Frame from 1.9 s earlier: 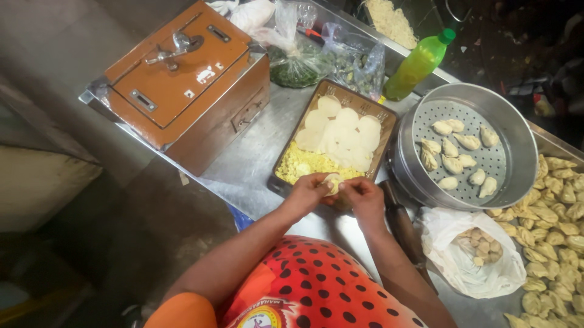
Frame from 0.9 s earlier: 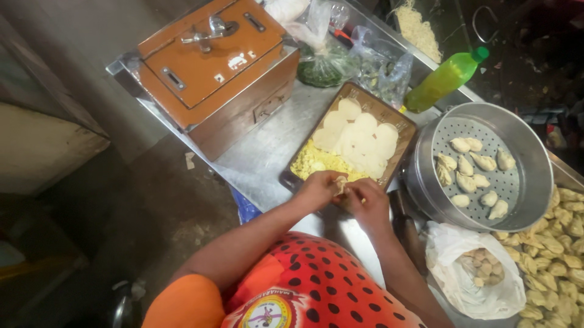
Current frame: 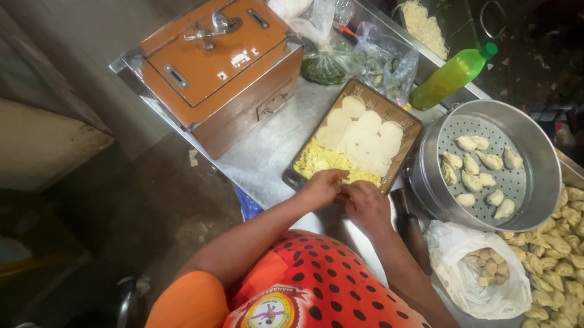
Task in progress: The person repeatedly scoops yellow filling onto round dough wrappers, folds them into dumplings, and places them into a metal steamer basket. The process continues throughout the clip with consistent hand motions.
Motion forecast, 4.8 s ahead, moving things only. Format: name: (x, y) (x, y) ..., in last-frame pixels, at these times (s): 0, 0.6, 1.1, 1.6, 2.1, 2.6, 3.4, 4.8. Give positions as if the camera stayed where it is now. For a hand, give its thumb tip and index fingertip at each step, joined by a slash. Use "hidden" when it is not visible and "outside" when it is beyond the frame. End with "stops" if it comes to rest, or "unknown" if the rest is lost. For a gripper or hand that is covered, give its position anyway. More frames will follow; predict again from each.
pleated dumpling: (343, 185) (351, 179) (349, 182) (348, 190) (347, 197) (364, 202) (407, 196) (494, 174)
left hand: (340, 180)/(349, 171) (344, 182)/(354, 171) (345, 184)/(355, 171) (341, 188)/(340, 190) (339, 182)/(343, 184) (372, 195)/(378, 190) (338, 198)/(342, 188) (322, 187)/(324, 181)
right hand: (350, 196)/(345, 190) (355, 179)/(357, 176) (352, 182)/(354, 180) (347, 195)/(346, 187) (349, 204)/(358, 192) (365, 211)/(368, 202) (404, 199)/(410, 186) (363, 152)/(362, 142)

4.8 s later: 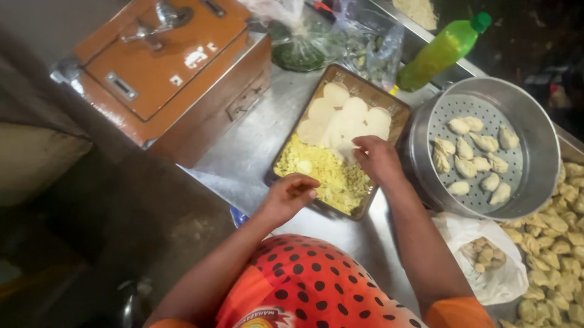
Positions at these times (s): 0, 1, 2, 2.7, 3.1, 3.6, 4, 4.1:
dough wrapper folded into a dumpling: (345, 146) (320, 138) hidden (273, 175) (279, 178) (281, 181) stops
left hand: (314, 194)/(316, 187) (303, 210)/(307, 201) (284, 168)/(307, 175) (268, 169)/(276, 162) (277, 173)/(282, 167) (278, 176)/(285, 170) stops
right hand: (356, 152)/(355, 141) (322, 132)/(321, 126) (322, 176)/(316, 174) (314, 175)/(306, 163) (335, 188)/(337, 179) (336, 167)/(337, 158) (326, 192)/(323, 180) (326, 197)/(324, 186)

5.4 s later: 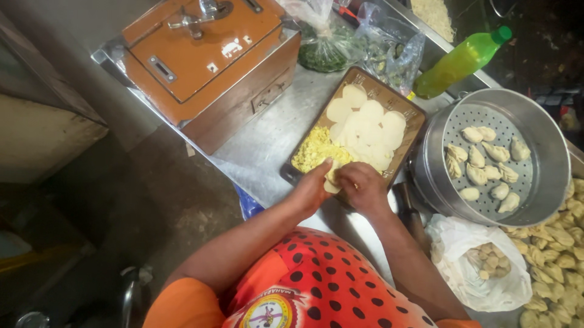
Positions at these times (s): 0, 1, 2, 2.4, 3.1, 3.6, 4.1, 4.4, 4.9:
dough wrapper folded into a dumpling: (332, 178) (333, 176) (333, 179) (338, 182) (336, 180) (339, 181) (337, 179) (347, 176) (340, 177)
left hand: (328, 160)/(341, 167) (339, 172)/(341, 172) (335, 175)/(340, 174) (340, 182)/(343, 180) (332, 178)/(337, 169) (332, 183)/(342, 171) (329, 176)/(335, 165) (334, 181)/(347, 167) (339, 178)/(344, 170)
right hand: (340, 179)/(339, 172) (351, 186)/(354, 180) (346, 191)/(349, 180) (348, 187)/(349, 183) (343, 194)/(340, 184) (344, 183)/(345, 179) (345, 187)/(338, 181) (352, 179)/(353, 178) (345, 184)/(347, 179)

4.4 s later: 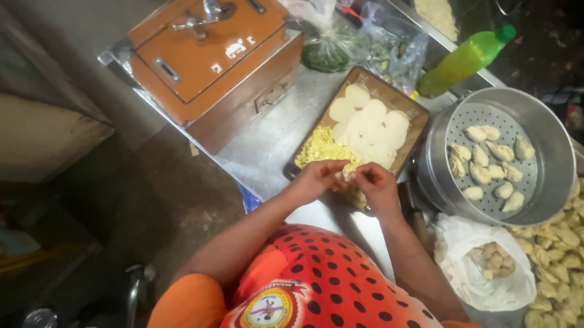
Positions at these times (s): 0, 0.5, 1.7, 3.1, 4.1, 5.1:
dough wrapper folded into a dumpling: (349, 172) (342, 174) (341, 185) (469, 112) stops
round dough wrapper: hidden hidden hidden (378, 139) (363, 139) (336, 164)
left hand: (336, 178)/(349, 163) (340, 174)/(346, 166) (338, 173)/(344, 174) (337, 179)/(341, 170) (332, 175)/(336, 167) (330, 156)/(337, 155)
right hand: (354, 175)/(355, 174) (347, 180)/(349, 175) (359, 189)/(361, 174) (509, 130)/(516, 125) (359, 135)/(365, 133) (345, 189)/(345, 184)

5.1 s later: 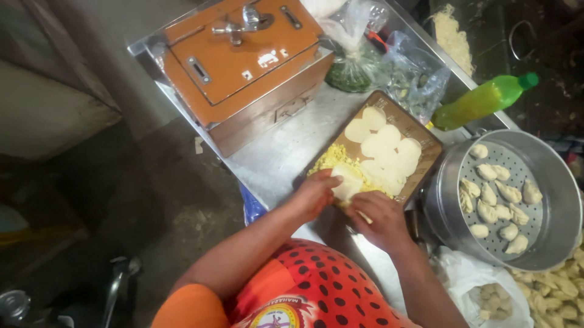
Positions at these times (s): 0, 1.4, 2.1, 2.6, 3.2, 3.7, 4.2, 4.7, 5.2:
round dough wrapper: (346, 183) (311, 170) (308, 175) (310, 175) (313, 176) (318, 173) (319, 174) (339, 184) (342, 190)
left hand: (339, 175)/(345, 173) (311, 169)/(313, 162) (308, 172)/(312, 165) (310, 173)/(313, 166) (313, 175)/(318, 167) (319, 170)/(323, 162) (318, 170)/(322, 162) (332, 168)/(348, 173) (338, 177)/(346, 180)
right hand: (352, 210)/(353, 205) (348, 178)/(349, 163) (345, 199)/(343, 176) (345, 197)/(332, 184) (340, 193)/(333, 181) (348, 203)/(340, 190) (349, 204)/(344, 193) (358, 191)/(359, 179) (351, 190)/(350, 181)

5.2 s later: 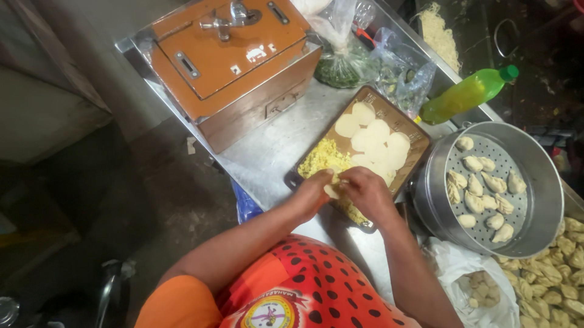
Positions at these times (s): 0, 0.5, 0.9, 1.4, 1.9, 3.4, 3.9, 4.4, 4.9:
round dough wrapper: (333, 185) (338, 176) (337, 181) (337, 177) (334, 182) (336, 186) (337, 186) (336, 188) (348, 181)
left hand: (330, 173)/(338, 175) (333, 174)/(341, 173) (334, 177)/(340, 175) (338, 173)/(343, 171) (335, 177)/(340, 178) (339, 186)/(343, 183) stops
right hand: (343, 184)/(342, 175) (348, 181)/(351, 173) (344, 182)/(344, 176) (346, 195)/(348, 179) (346, 195)/(346, 187) (344, 189)/(346, 186) (344, 194)/(342, 189) (341, 193)/(341, 188) (352, 185)/(355, 180)

